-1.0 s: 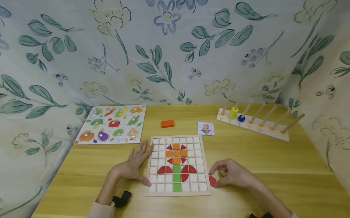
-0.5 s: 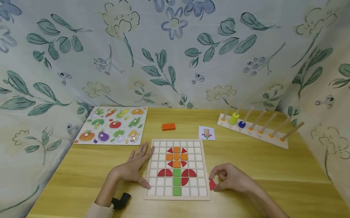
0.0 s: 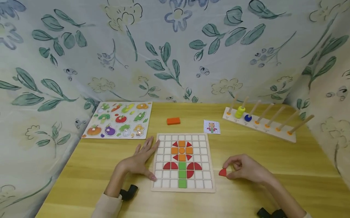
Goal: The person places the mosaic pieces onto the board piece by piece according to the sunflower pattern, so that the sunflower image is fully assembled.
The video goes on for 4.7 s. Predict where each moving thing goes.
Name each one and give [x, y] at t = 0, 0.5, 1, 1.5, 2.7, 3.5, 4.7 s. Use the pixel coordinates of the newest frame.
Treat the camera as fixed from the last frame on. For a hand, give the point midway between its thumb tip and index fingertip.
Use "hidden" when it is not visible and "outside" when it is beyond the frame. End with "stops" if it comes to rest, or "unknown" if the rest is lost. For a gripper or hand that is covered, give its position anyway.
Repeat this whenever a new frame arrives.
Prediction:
red quarter-circle mosaic piece: [223, 173] [225, 169] [224, 169] [226, 165] [228, 167] [227, 165] [176, 172]
right hand: [228, 174] [228, 171] [227, 170] [230, 164] [233, 167] [229, 167] [177, 174]

